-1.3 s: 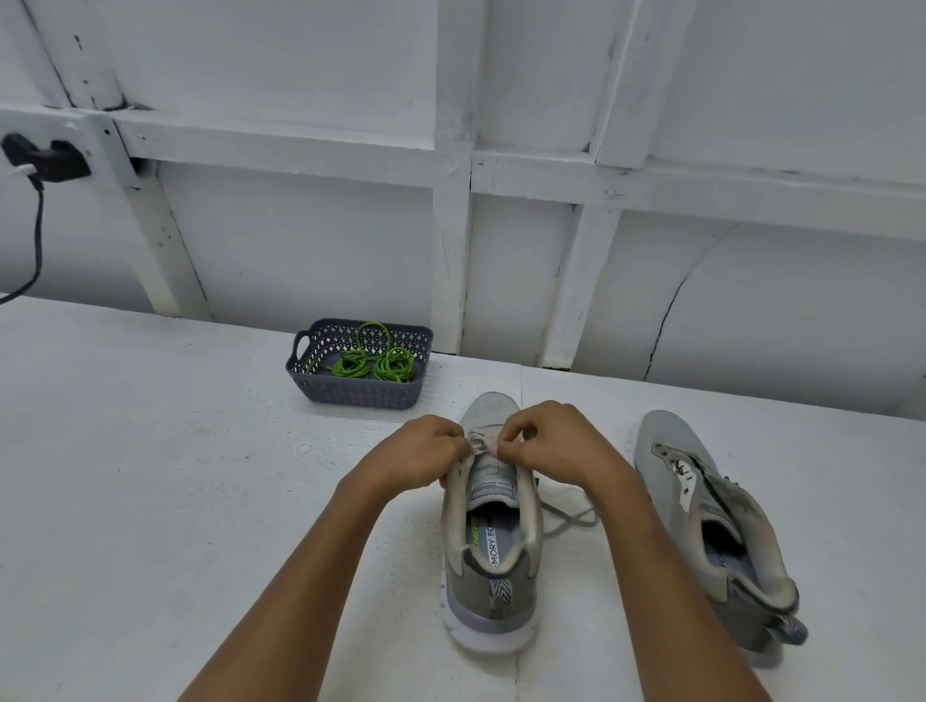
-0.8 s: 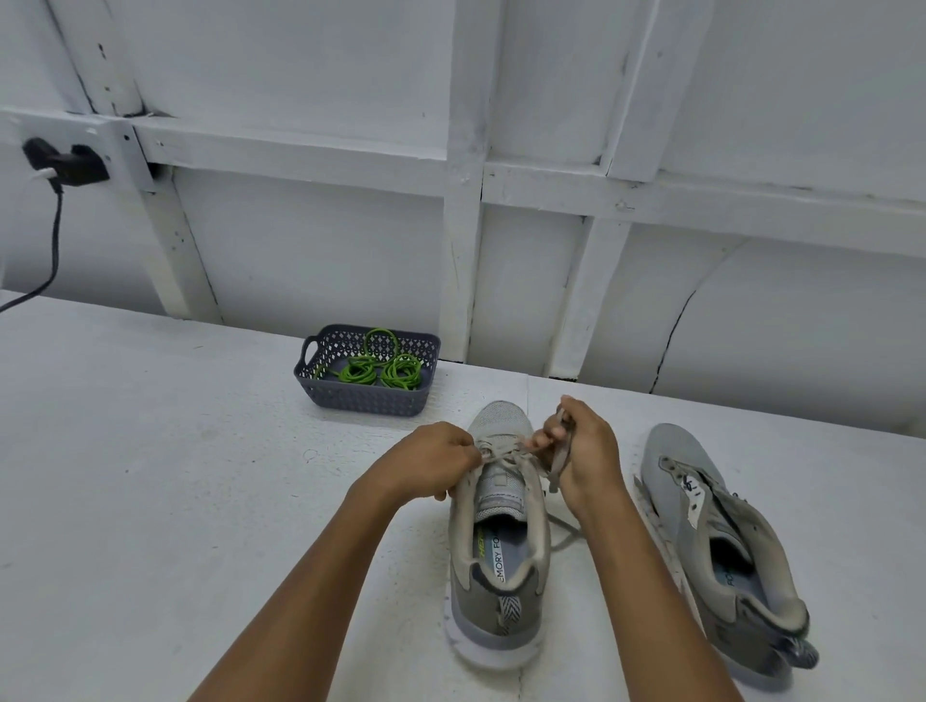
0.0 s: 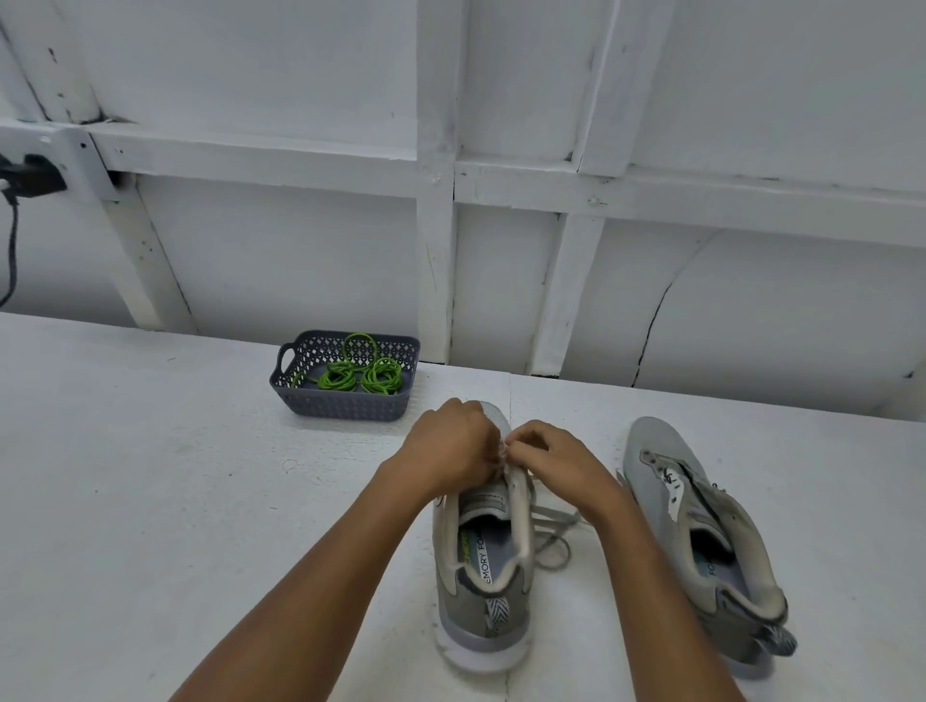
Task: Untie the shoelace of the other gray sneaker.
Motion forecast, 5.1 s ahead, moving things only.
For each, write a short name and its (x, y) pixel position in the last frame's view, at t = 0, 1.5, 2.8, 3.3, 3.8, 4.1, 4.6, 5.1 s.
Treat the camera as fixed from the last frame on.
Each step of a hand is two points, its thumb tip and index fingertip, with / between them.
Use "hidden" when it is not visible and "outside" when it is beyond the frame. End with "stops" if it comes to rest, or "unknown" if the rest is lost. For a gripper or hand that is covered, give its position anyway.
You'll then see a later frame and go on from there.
gray shoelace: (521, 485) (476, 450) (533, 498) (533, 498) (468, 456) (465, 451) (496, 438) (473, 454)
left hand: (499, 454)/(497, 444) (487, 407)/(475, 415) (481, 449)/(443, 476) (451, 452)/(432, 473) (444, 452)/(437, 471) (443, 454)/(438, 470) (438, 453)/(425, 468) (450, 454)/(439, 467)
right hand: (506, 451)/(501, 450) (509, 450)/(507, 463) (489, 456)/(514, 456) (532, 463)/(546, 473) (462, 461)/(460, 449) (473, 456)/(469, 449) (520, 402)/(518, 411) (476, 455)/(476, 459)

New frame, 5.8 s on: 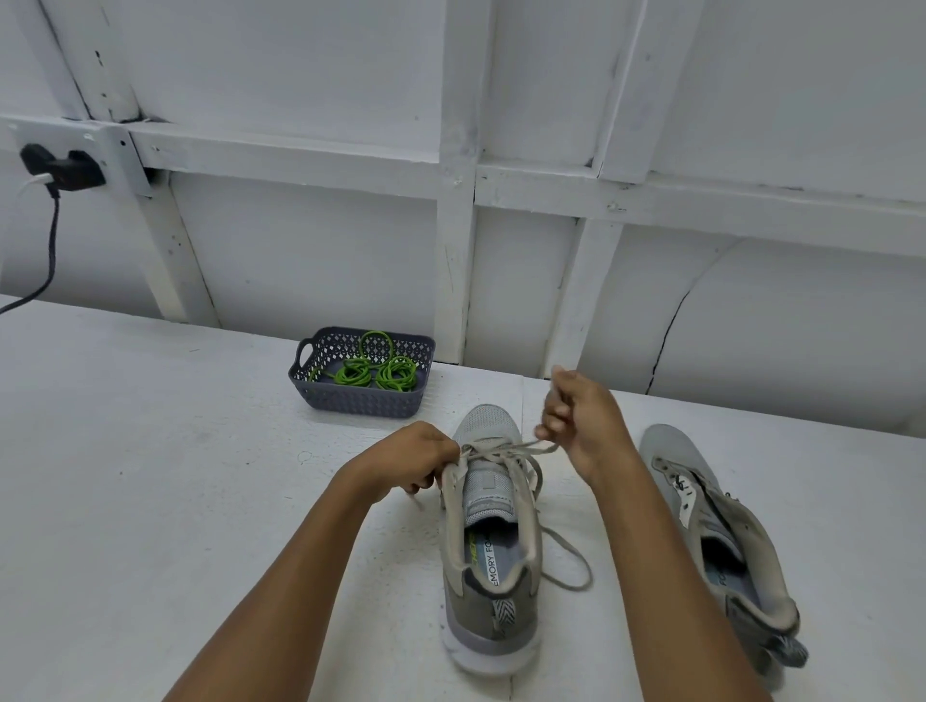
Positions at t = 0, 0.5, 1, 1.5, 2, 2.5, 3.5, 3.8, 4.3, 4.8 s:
gray shoelace: (521, 452) (504, 453) (545, 480) (560, 518) (485, 443) (555, 522) (562, 519) (476, 430) (458, 460) (491, 452)
left hand: (448, 456)/(437, 463) (451, 454)/(444, 464) (455, 454)/(445, 466) (499, 449)/(497, 449) (442, 405)/(439, 412) (509, 454)/(503, 445) (507, 444)/(511, 448) (452, 352)/(455, 359) (461, 423)/(452, 421) (451, 447)/(440, 469)
right hand: (550, 374)/(555, 385) (488, 421)/(485, 429) (562, 398)/(566, 419) (506, 454)/(521, 453) (529, 455)/(532, 454) (528, 456)/(527, 463) (529, 453)/(534, 464) (529, 457)/(531, 466) (507, 454)/(525, 460) (532, 464)/(544, 458)

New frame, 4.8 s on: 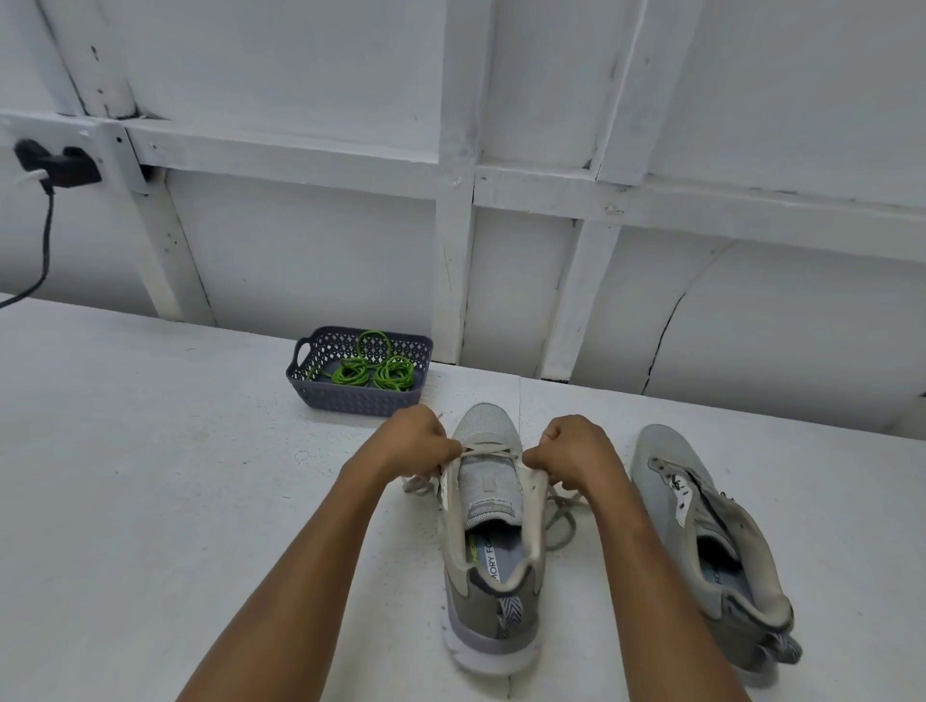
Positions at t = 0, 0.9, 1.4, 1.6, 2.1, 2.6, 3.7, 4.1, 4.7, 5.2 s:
gray shoelace: (489, 452) (471, 452) (484, 449) (465, 450) (513, 440) (484, 443) (552, 477) (552, 512) (498, 450) (552, 515)
left hand: (450, 447)/(438, 468) (450, 453)/(450, 469) (451, 454)/(449, 469) (449, 452)/(452, 471) (449, 452)/(449, 469) (451, 451)/(449, 467) (454, 448)/(452, 466) (488, 440)/(488, 438) (480, 423)/(470, 425) (500, 452)/(488, 455)
right hand: (530, 464)/(542, 458) (487, 435)/(487, 430) (492, 432)/(486, 421) (470, 452)/(465, 445) (518, 365)/(517, 373) (477, 423)/(479, 429) (558, 394)/(568, 400) (493, 439)/(530, 452) (512, 449)/(541, 464) (516, 453)/(542, 475)

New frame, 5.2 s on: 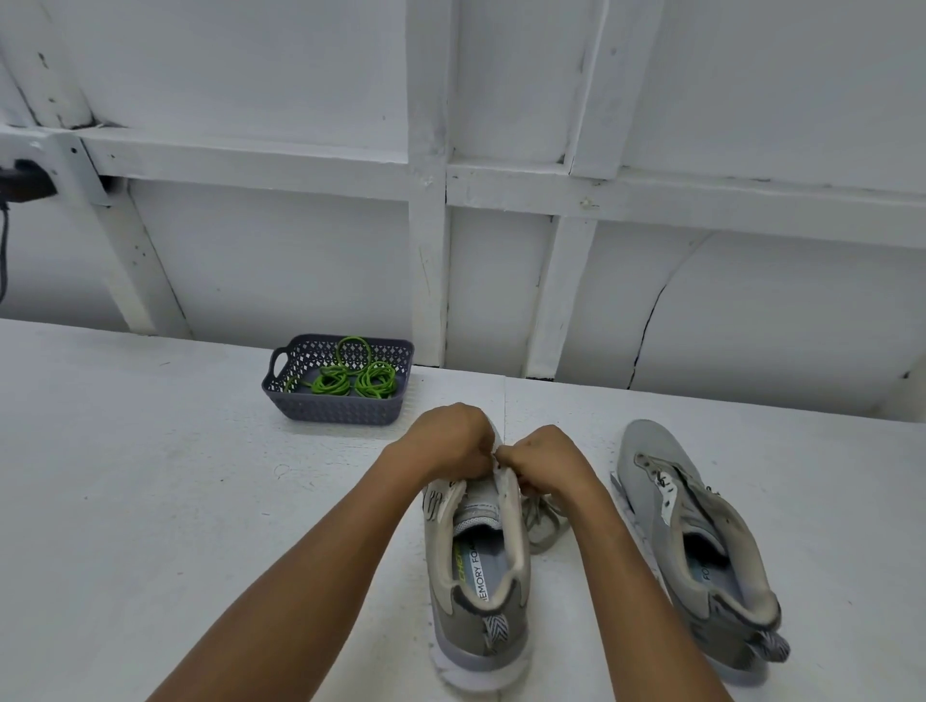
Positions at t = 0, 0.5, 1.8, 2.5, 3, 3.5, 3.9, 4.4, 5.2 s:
gray shoelace: (538, 518) (468, 454) (469, 434) (491, 453) (424, 444) (443, 447) (444, 446) (401, 459) (387, 461)
left hand: (484, 456)/(471, 460) (440, 424)/(444, 413) (473, 400)/(474, 408) (485, 440)/(481, 448) (407, 425)/(407, 421) (434, 454)/(438, 447) (434, 449)/(442, 447) (418, 381)/(418, 390) (416, 363)/(414, 374)
right hand: (500, 457)/(526, 479) (498, 459)/(523, 466) (498, 456)/(525, 472) (498, 457)/(525, 472) (487, 457)/(496, 464) (464, 464)/(451, 434) (469, 466)/(453, 437) (476, 470)/(455, 440) (474, 470)/(455, 447)

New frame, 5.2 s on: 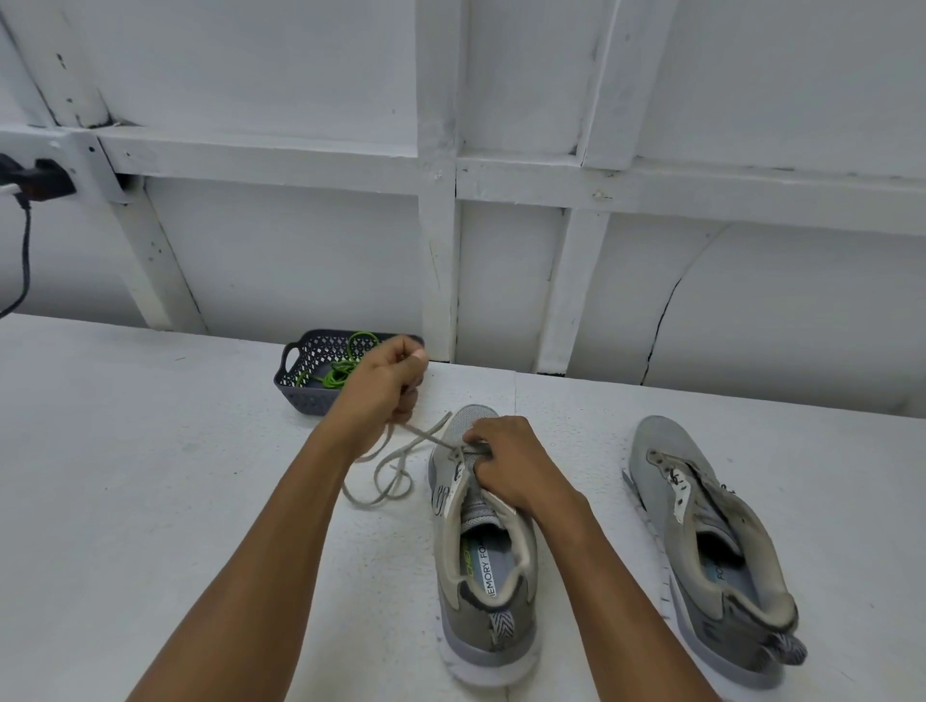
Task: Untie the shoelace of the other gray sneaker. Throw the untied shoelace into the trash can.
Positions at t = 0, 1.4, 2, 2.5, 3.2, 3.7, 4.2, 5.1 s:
gray shoelace: (396, 456) (391, 467) (382, 479) (379, 486) (358, 481) (342, 485) (383, 469) outside
left hand: (425, 358)/(423, 369) (394, 408)/(396, 418) (416, 395)/(416, 416) (420, 443)/(422, 449) (408, 450)/(403, 451) (429, 409)/(432, 423) (452, 421)/(451, 426) outside
right hand: (483, 466)/(465, 443) (487, 456)/(467, 435) (485, 457)/(465, 439) (486, 460)/(465, 441) (440, 437)/(437, 450) (425, 385)/(410, 385) (481, 485)/(450, 492) outside

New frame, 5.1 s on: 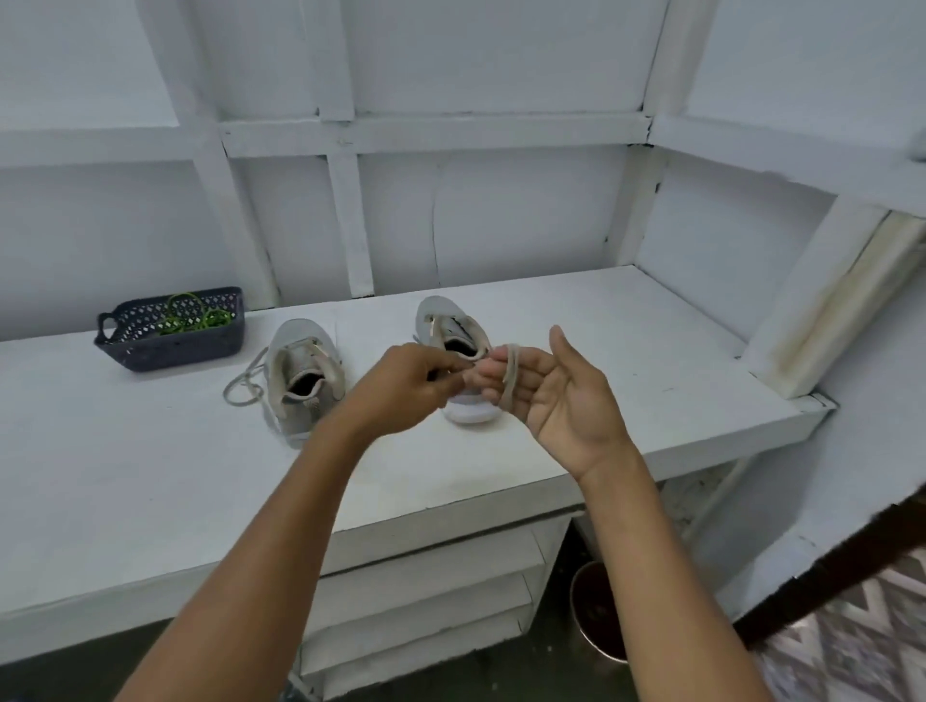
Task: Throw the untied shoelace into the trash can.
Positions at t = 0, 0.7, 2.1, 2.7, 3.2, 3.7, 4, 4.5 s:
gray shoelace: (509, 378) (578, 400) (586, 375) (654, 385) (727, 402) (737, 428) (738, 460) (739, 508)
left hand: (473, 373)/(475, 389) (543, 433)/(528, 453) (571, 412)/(558, 424) (628, 426)/(614, 438) (680, 391)/(675, 410) (741, 439)/(719, 443) (737, 468)/(727, 461) (725, 502)/(723, 507)
right hand: (547, 327)/(486, 358) (631, 367)/(560, 376) (629, 356)/(576, 370) (699, 358)/(640, 362) (783, 380)/(721, 372) (770, 421)/(713, 422) (750, 460)/(727, 448) (757, 502)/(759, 515)

